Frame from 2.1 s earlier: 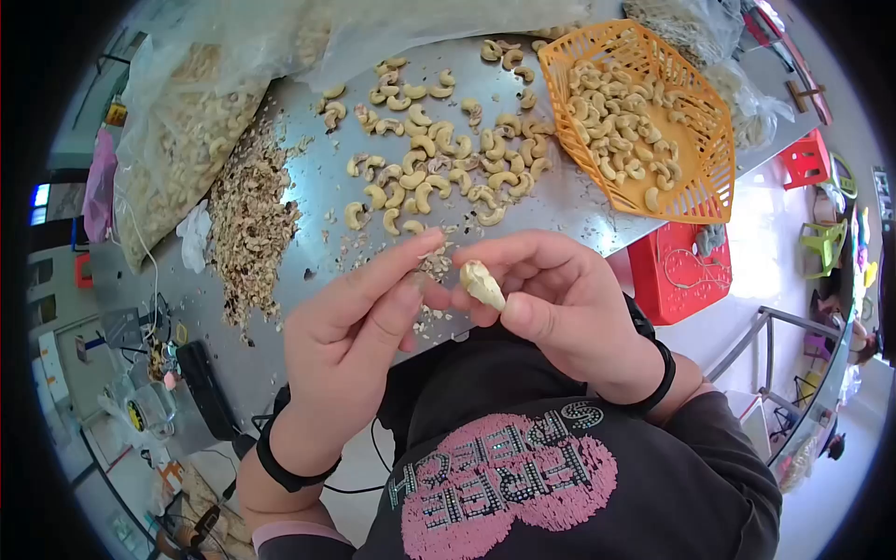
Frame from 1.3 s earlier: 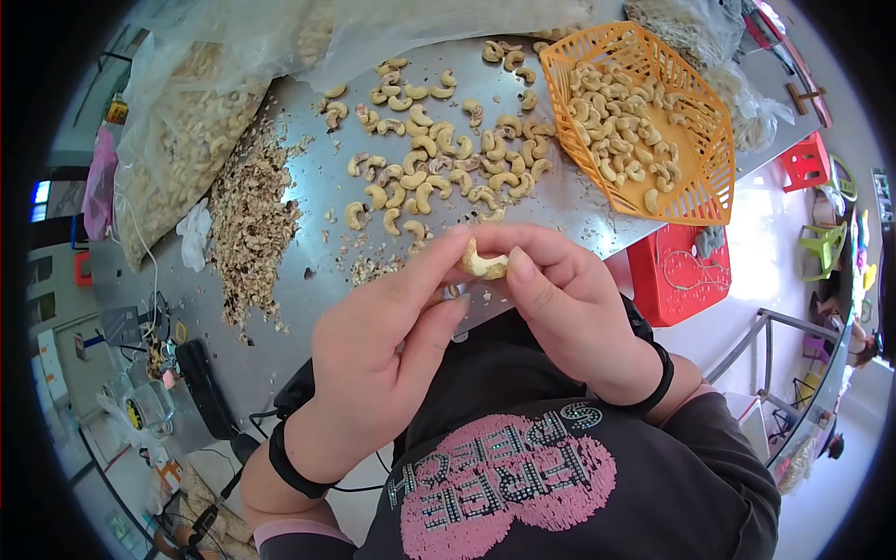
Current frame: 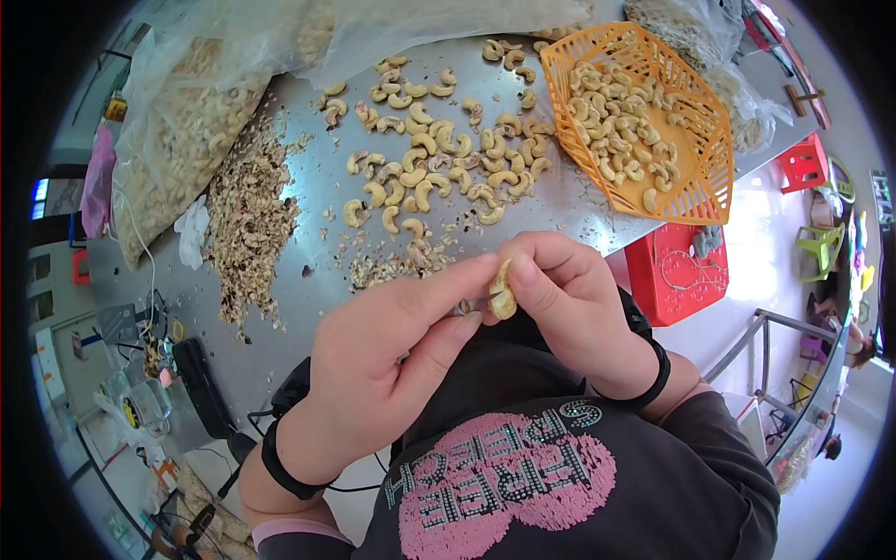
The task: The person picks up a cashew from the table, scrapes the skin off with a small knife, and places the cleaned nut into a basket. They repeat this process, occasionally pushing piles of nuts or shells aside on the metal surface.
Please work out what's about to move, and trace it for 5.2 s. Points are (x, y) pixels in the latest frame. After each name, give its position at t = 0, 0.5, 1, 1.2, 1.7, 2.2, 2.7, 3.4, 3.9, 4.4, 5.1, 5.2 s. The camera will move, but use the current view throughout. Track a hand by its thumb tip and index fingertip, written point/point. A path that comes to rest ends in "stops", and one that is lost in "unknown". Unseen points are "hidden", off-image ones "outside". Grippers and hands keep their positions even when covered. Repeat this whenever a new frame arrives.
small wooden-handled knife: (463, 307) (461, 311) (458, 316) (461, 328) (458, 321) (426, 281) (397, 243) (409, 251) (416, 256) (419, 274) (456, 312) (454, 309)
pale cashew nut: (501, 293) (493, 283) (493, 297) (494, 307) (496, 312) (501, 313) hidden hidden hidden hidden hidden hidden
pale cashew nut: (421, 195) (421, 195) (421, 195) (421, 195) (421, 195) (421, 195) (421, 195) (434, 230) (441, 251) (464, 273) (487, 289) (484, 288)
left hand: (454, 320)/(478, 264) (448, 321)/(481, 269) (451, 328)/(476, 273) (449, 333)/(478, 281) (453, 333)/(483, 280) (449, 344)/(496, 292) (387, 268)/(406, 217) (429, 206)/(418, 178) (422, 275)/(418, 231) (436, 297)/(434, 256) (441, 326)/(466, 269) (446, 329)/(469, 262)
right hand: (523, 267)/(491, 285) (492, 302)/(477, 288) (494, 317)/(487, 306) (495, 326)/(491, 315) (498, 340)/(495, 324) (494, 359)/(495, 323) (713, 145)/(599, 116) (496, 282)/(480, 266) (471, 263)/(460, 255) (473, 266)/(458, 264) (504, 273)/(484, 278) (502, 269)/(471, 277)

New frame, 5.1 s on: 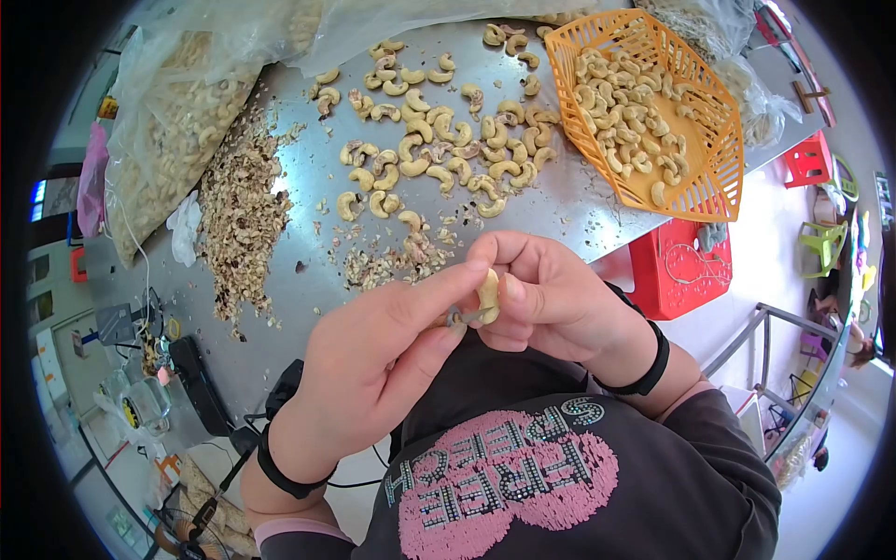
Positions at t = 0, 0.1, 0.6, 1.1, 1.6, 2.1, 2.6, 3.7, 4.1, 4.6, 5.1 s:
small wooden-handled knife: (455, 318) (452, 315) (450, 311) (437, 291) (433, 289) (414, 283) (394, 277) (260, 129) hidden hidden hidden
pale cashew nut: (489, 295) (485, 294) (482, 293) (473, 290) (468, 285) (452, 297) (455, 291) hidden hidden hidden hidden
pile of loose cashews: (424, 141) (424, 141) (424, 141) (424, 141) (424, 141) (424, 141) (424, 141) (424, 141) (424, 141) (480, 104) (503, 132)
left hand: (438, 332)/(465, 272) (444, 335)/(468, 265) (442, 327)/(461, 267) (423, 315)/(440, 263) (424, 306)/(441, 248) (435, 295)/(441, 275) (421, 306)/(428, 277) (269, 126)/(272, 120) (359, 66)/(333, 54) (486, 20)/(456, 5) (518, 94)/(511, 64)
right hand: (507, 278)/(485, 281) (505, 274)/(471, 281) (497, 263)/(469, 271) (495, 263)/(467, 271) (492, 255)/(453, 268) (464, 297)/(456, 273) (470, 316)/(474, 264) (554, 230)/(548, 201) (534, 235)/(528, 217) (510, 220)/(510, 202) (491, 230)/(497, 184)

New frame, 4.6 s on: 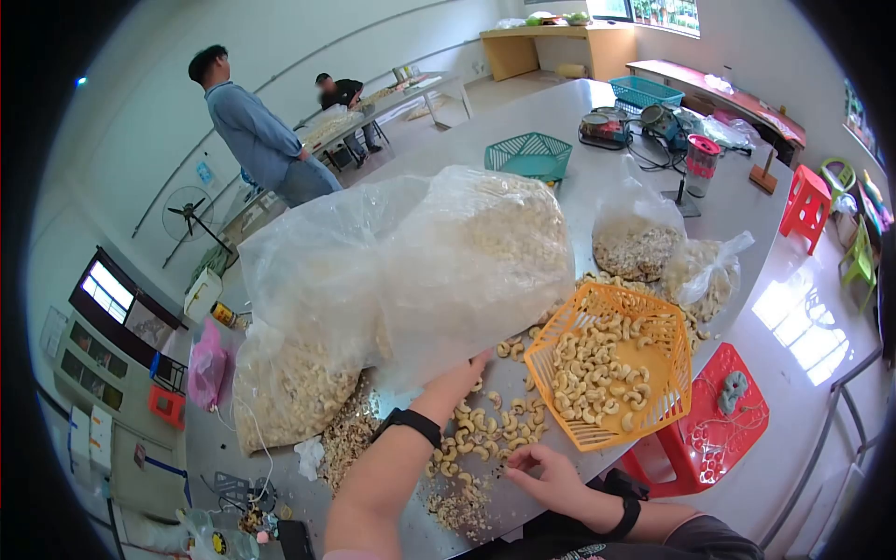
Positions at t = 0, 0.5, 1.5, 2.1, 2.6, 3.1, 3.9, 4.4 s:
pile of loose cashews: (477, 427) (486, 440) (466, 472) (463, 471) (464, 474) (461, 476) (448, 471) (448, 471)
left hand: (489, 347)/(472, 333) (512, 397)/(506, 377) (461, 447)/(451, 423) (453, 460)/(448, 443) (450, 465)/(443, 453) (440, 463)/(435, 452) (467, 518)/(461, 505) (467, 528)/(465, 514)
right hand: (510, 473)/(512, 463) (500, 480)/(501, 456) (496, 481)/(498, 461) (493, 481)/(497, 464) (495, 483)/(498, 465) (495, 483)/(499, 465) (474, 507)/(469, 510) (481, 509)/(469, 522)

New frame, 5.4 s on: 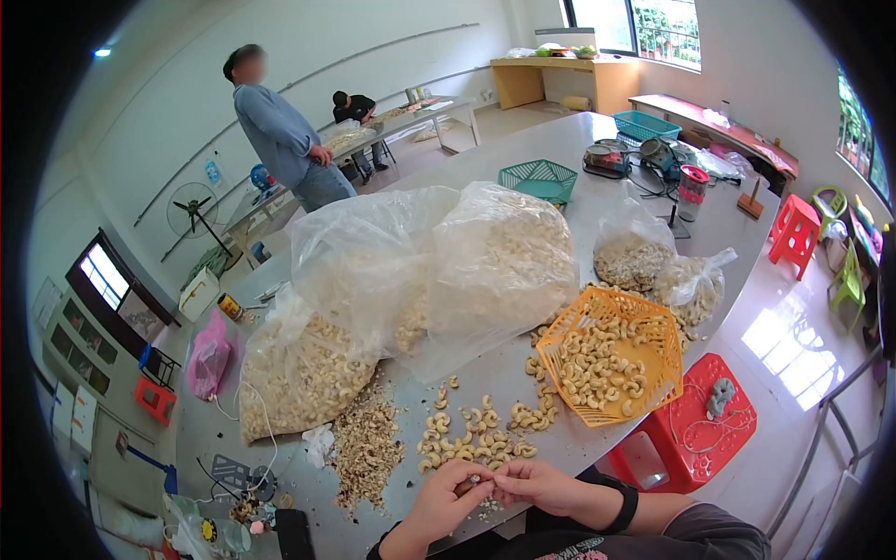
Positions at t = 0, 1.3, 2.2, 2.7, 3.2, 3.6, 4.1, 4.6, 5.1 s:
small wooden-handled knife: hidden (470, 484) (474, 488) (477, 489) (501, 495) (501, 502) (504, 495) (498, 493) (492, 490)
cashew nut with brown skin patches: hidden hidden hidden (505, 469) (514, 479) (514, 487) (516, 484) (511, 484) (508, 484)
right hand: (500, 477)/(493, 488) (499, 474)/(495, 489) (499, 475)/(494, 487) (510, 475)/(503, 465) (513, 494)/(513, 472) (511, 504)/(509, 475) (506, 502)/(512, 475) stops

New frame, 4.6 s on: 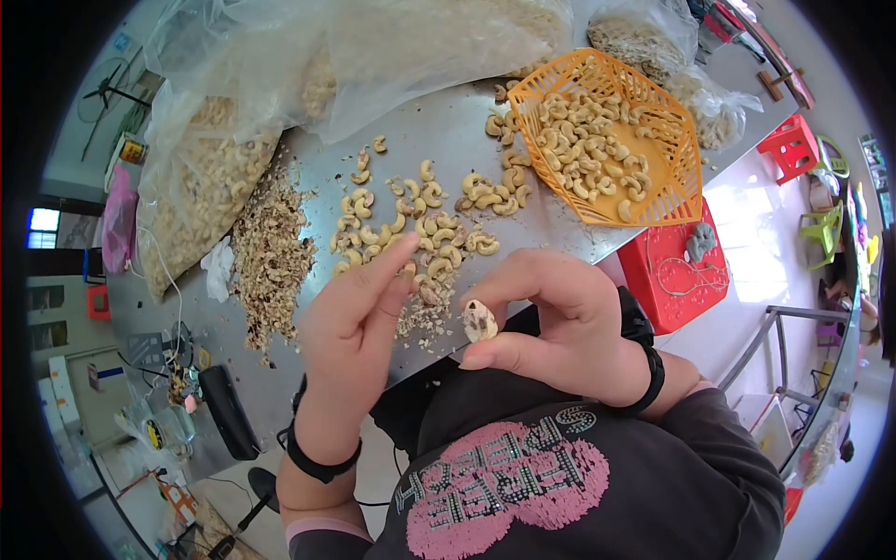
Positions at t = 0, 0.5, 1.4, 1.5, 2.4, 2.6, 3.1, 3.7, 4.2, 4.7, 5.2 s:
small wooden-handled knife: (454, 340) (442, 333) (433, 348) (439, 348) hidden hidden hidden hidden hidden hidden (414, 305)
cashew nut with brown skin patches: (479, 322) (472, 321) (462, 333) (462, 334) (456, 316) (454, 312) (442, 294) (430, 274) (430, 272) (444, 260) (442, 281)
left hand: (399, 288)/(406, 241) (442, 349)/(462, 289) (432, 365)/(456, 304) (432, 360)/(460, 306) (423, 334)/(453, 290) (423, 328)/(445, 284) (417, 319)/(431, 276) (414, 300)/(417, 258) (410, 299)/(413, 253) (393, 286)/(394, 236) (418, 324)/(418, 260)
right hand: (462, 361)/(477, 316) (462, 349)/(473, 309) (453, 363)/(467, 324) (451, 362)/(466, 327) (446, 343)/(456, 309) (446, 335)/(453, 302) (437, 315)/(439, 292) (438, 290)/(422, 269) (444, 281)/(438, 256) (460, 274)/(445, 237) (460, 298)/(450, 256)

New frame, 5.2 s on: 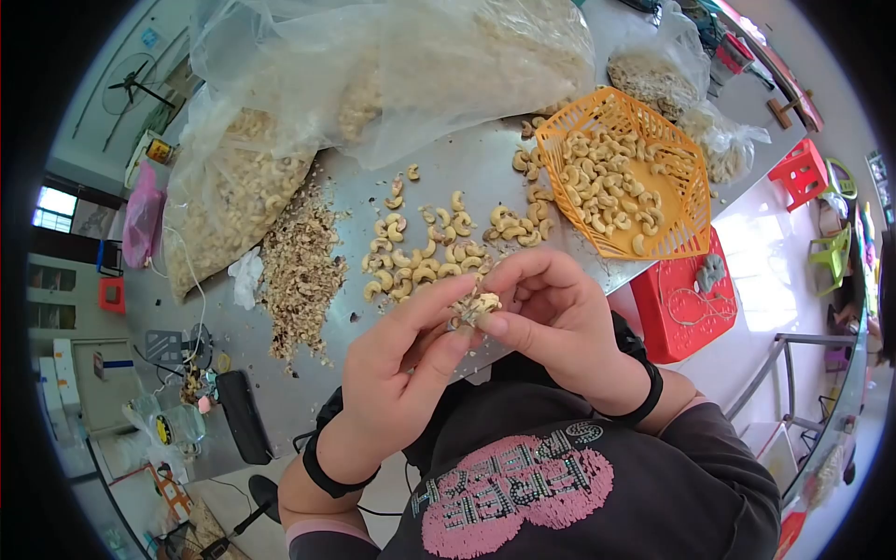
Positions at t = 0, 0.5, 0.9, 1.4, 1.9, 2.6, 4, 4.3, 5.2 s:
small wooden-handled knife: (456, 323) (461, 324) (465, 333) (474, 330) (470, 325) (466, 317) hidden hidden hidden
left hand: (458, 340)/(462, 284) (461, 339)/(461, 288) (470, 347)/(474, 293) (475, 346)/(480, 291) (463, 345)/(473, 296) (465, 330)/(478, 287) (457, 338)/(467, 296) (458, 335)/(465, 290) (473, 321)/(480, 290)
right hand: (498, 319)/(491, 283) (503, 317)/(485, 280) (515, 300)/(489, 272) (520, 297)/(491, 276) (513, 299)/(495, 283) (512, 297)/(483, 281) (491, 329)/(482, 295) (490, 317)/(480, 288) (499, 310)/(489, 293)

